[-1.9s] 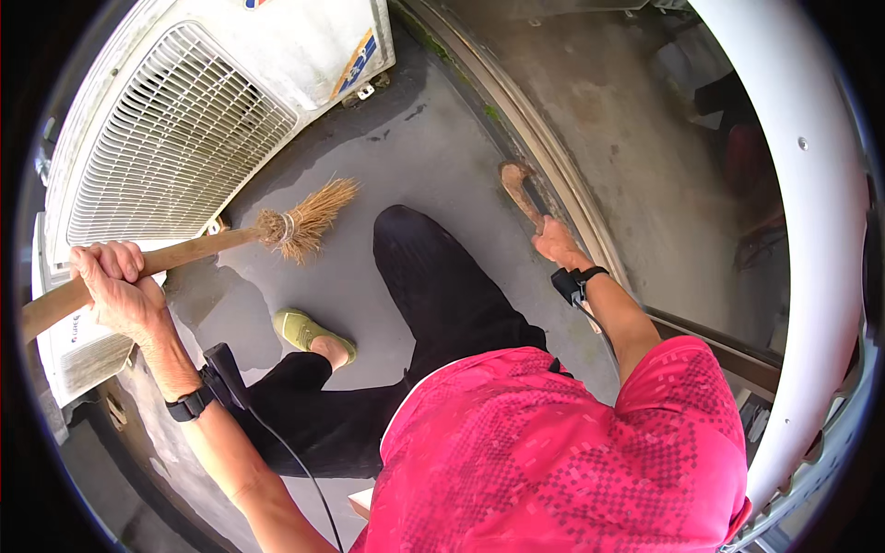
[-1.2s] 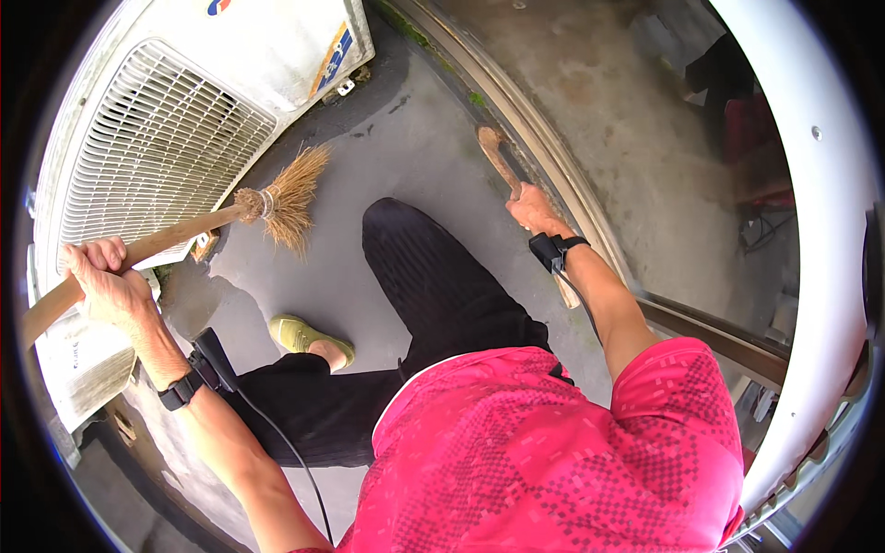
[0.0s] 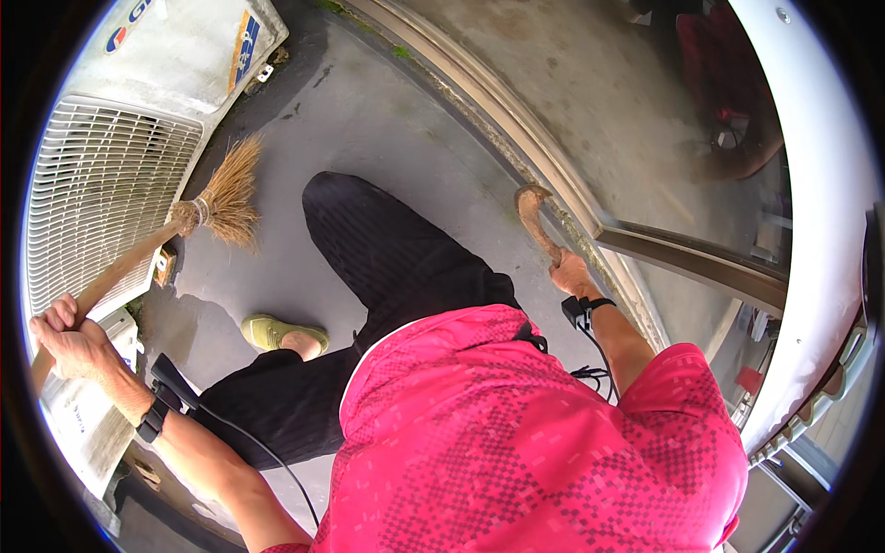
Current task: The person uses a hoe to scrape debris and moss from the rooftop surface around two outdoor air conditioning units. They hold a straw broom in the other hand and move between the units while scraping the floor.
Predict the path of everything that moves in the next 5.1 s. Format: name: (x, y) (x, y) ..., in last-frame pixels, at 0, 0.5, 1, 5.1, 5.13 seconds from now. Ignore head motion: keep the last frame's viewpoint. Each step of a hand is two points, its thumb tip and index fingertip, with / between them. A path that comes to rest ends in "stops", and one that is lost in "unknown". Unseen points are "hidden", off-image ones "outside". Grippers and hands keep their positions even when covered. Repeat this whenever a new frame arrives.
straw broom with wooden handle: (134, 257) (133, 247) (133, 247) (122, 283) (123, 282)
rusty sickle-shaped hoe with wooden handle: (546, 245) (521, 229) (514, 222) (416, 89) (418, 90)
right hand: (553, 266)/(558, 258) (520, 250)/(528, 239) (515, 244)/(523, 230) (433, 116)/(443, 102) (434, 116)/(444, 103)

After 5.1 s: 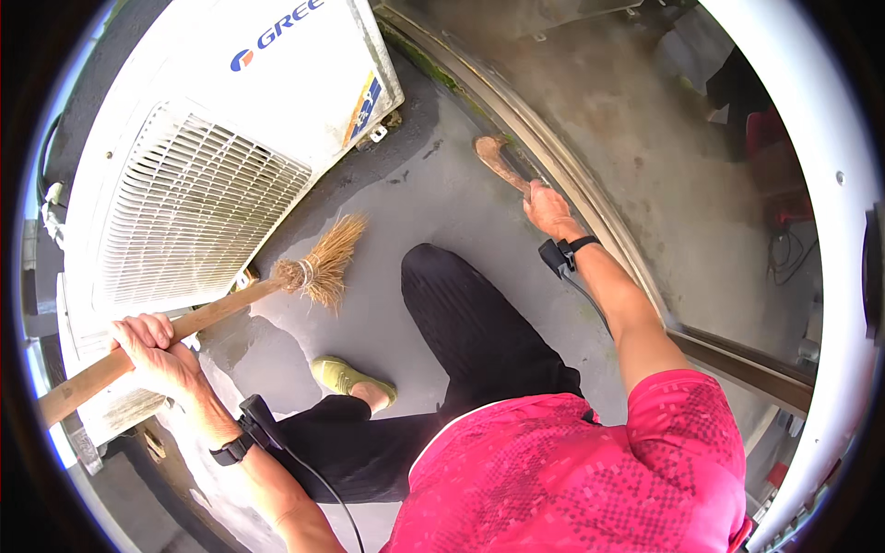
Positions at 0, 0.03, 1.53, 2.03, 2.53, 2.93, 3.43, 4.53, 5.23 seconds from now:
straw broom with wooden handle: (221, 307) (223, 307) (284, 157) (269, 153) (273, 129) (277, 112) (275, 113) (275, 106) (270, 102)
rusty sickle-shaped hoe with wooden handle: (519, 182) (520, 184) (527, 198) (526, 196) (503, 167) (474, 134) (459, 118) (464, 100) (449, 77)
left hand: (113, 321)/(133, 341) (113, 319)/(132, 338) (210, 58)/(219, 83) (185, 70)/(188, 88) (210, 40)/(205, 56) (229, 20)/(197, 28) (232, 23)/(224, 39) stops
right hand: (531, 211)/(541, 199) (532, 212)/(542, 200) (542, 213)/(546, 202) (541, 213)/(546, 198) (520, 183)/(523, 173) (496, 146)/(493, 139) (481, 131)/(479, 123) (466, 118)/(472, 111) (465, 88)/(465, 80)

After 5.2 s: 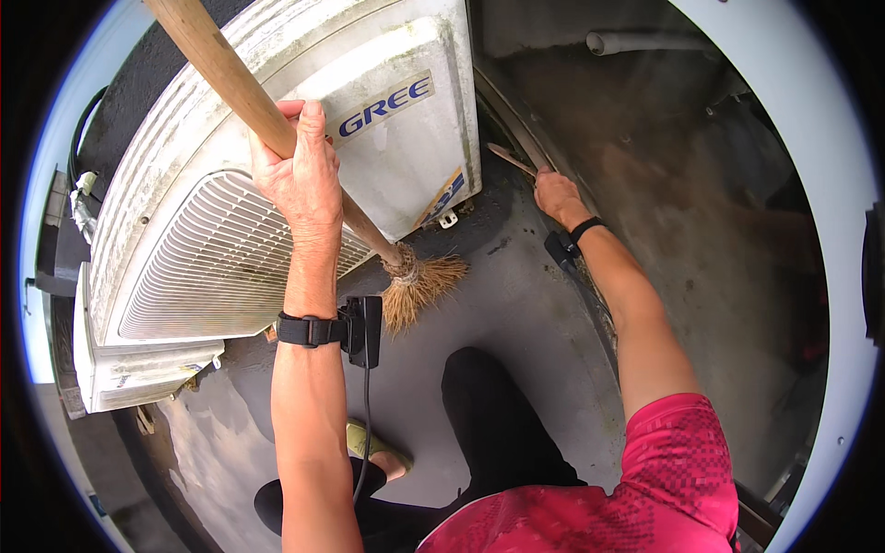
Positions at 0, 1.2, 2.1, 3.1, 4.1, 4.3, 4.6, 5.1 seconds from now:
straw broom with wooden handle: (353, 217) (356, 239) (300, 198) (300, 150) (306, 154) (306, 154) (301, 148) (305, 146)
rusty sickle-shaped hoe with wooden handle: (530, 171) (574, 297) (549, 258) (535, 226) (547, 229) (556, 219) (541, 212) (521, 137)
left hand: (315, 101)/(302, 109) (317, 104)/(310, 114) (251, 72)/(223, 66) (268, 63)/(243, 76) (266, 61)/(243, 75) (265, 60)/(245, 74) (264, 64)/(242, 79) (266, 69)/(235, 85)
right hand: (544, 187)/(545, 178) (578, 322)/(592, 313) (554, 276)/(570, 268) (538, 241)/(556, 237) (549, 243)/(561, 245) (558, 226)/(549, 243) (535, 218)/(541, 228) (518, 144)/(534, 148)

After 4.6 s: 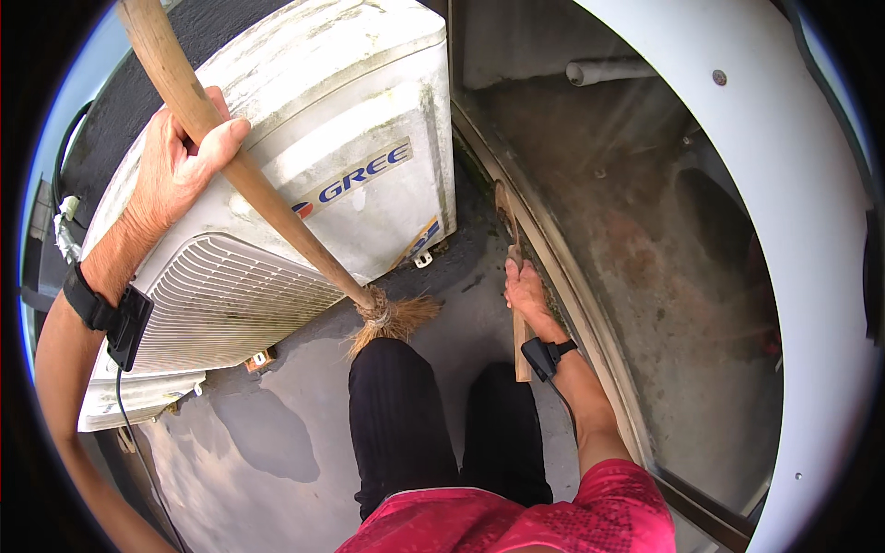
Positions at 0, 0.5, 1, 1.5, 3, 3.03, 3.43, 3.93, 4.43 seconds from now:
straw broom with wooden handle: (282, 217) (287, 219) (272, 203) (275, 205) (273, 204) (272, 203) (271, 202) (279, 209) (288, 221)
rusty sickle-shaped hoe with wooden handle: (514, 252) (497, 176) (468, 128) (480, 142) (476, 137) (476, 137) (474, 137) (490, 172) (507, 241)
left hand: (242, 129)/(221, 139) (245, 138)/(214, 148) (244, 143)/(204, 159) (246, 143)/(203, 158) (243, 151)/(188, 168) (243, 151)/(188, 168) (240, 156)/(187, 171) (243, 143)/(195, 158) (239, 134)/(206, 146)
right hand: (508, 259)/(514, 267) (494, 184)/(509, 186) (464, 134)/(477, 144) (474, 146)/(483, 163) (471, 141)/(479, 152) (472, 141)/(479, 153) (468, 140)/(479, 151) (487, 177)/(502, 185) (506, 264)/(513, 255)

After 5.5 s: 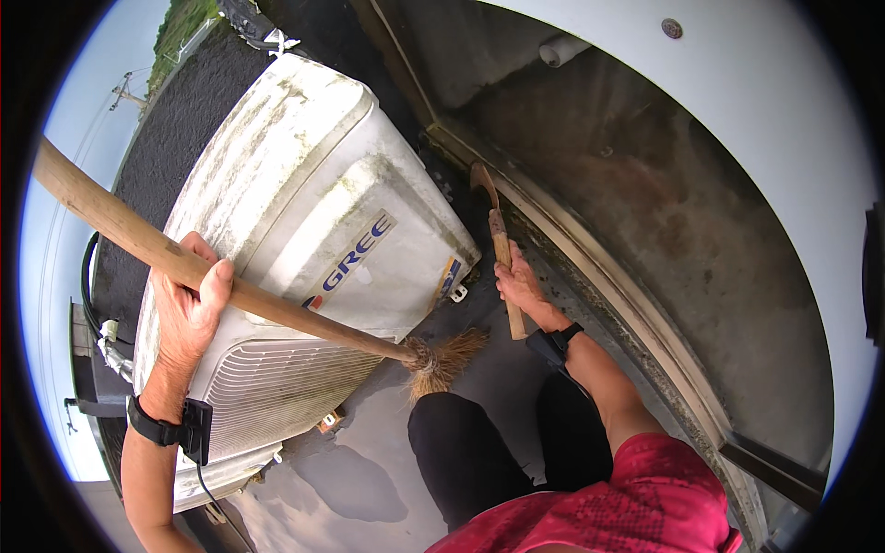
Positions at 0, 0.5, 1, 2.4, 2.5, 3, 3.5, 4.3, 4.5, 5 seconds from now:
rusty sickle-shaped hoe with wooden handle: (498, 228) (495, 216) (470, 184) (447, 159) (448, 163) (446, 165) (501, 177) (462, 169) (462, 170) (448, 177)
right hand: (497, 263)/(508, 240) (496, 249)/(507, 223) (476, 209)/(485, 186) (469, 183)/(462, 158) (473, 186)/(464, 162) (471, 178)/(455, 161) (462, 180)/(441, 169) (476, 176)/(450, 164) (473, 173)/(453, 165) (473, 184)/(451, 169)

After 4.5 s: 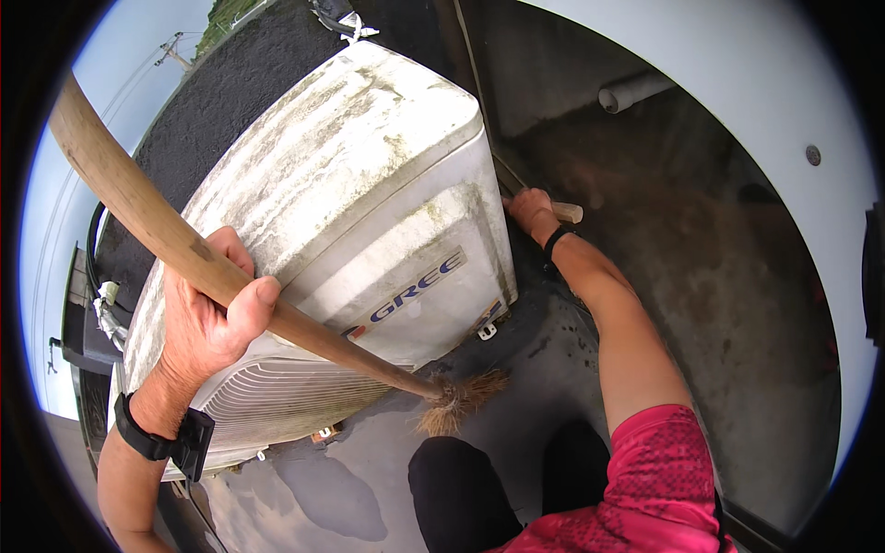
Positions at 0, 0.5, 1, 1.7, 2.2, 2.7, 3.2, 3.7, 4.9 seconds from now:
straw broom with wooden handle: (325, 346) (330, 345) (332, 345) (329, 345) (337, 348) (342, 343) (345, 337) (352, 339) (343, 336)
rusty sickle-shaped hoe with wooden handle: (510, 205) (497, 210) (501, 217) (502, 209) (514, 228) (566, 289) (561, 256) (587, 364) (552, 314)
left hand: (276, 285)/(234, 293) (272, 276)/(233, 287) (270, 268)/(241, 277) (276, 275)/(245, 286) (274, 266)/(245, 276) (276, 250)/(256, 248) (279, 241)/(256, 238) (283, 242)/(260, 218) (275, 243)/(251, 241)
right hand: (521, 210)/(502, 197) (521, 221)/(500, 201) (531, 242)/(514, 212) (517, 224)/(506, 199) (535, 256)/(530, 223) (583, 325)/(586, 291) (564, 284)/(576, 289) (593, 371)/(578, 386) (557, 321)/(538, 332)

